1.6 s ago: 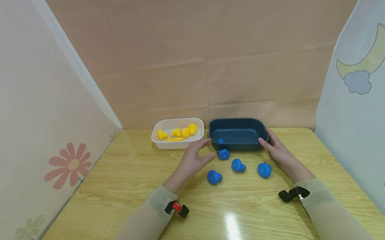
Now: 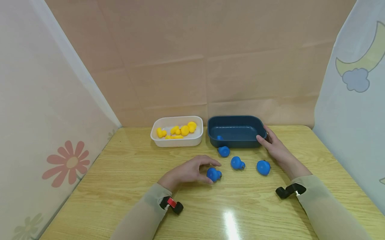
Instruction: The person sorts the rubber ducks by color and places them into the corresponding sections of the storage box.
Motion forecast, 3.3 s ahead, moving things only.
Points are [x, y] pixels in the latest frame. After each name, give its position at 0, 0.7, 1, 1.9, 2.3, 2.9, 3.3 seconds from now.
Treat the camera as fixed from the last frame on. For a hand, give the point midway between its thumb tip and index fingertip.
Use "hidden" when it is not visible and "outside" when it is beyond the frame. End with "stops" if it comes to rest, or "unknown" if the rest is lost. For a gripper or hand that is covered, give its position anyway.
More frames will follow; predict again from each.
blue rubber duck: [214, 175] [214, 175] [214, 175] [214, 173] [214, 166] [212, 155] [211, 149]
left hand: [220, 176] [219, 178] [219, 179] [218, 175] [218, 168] [217, 155] [215, 150]

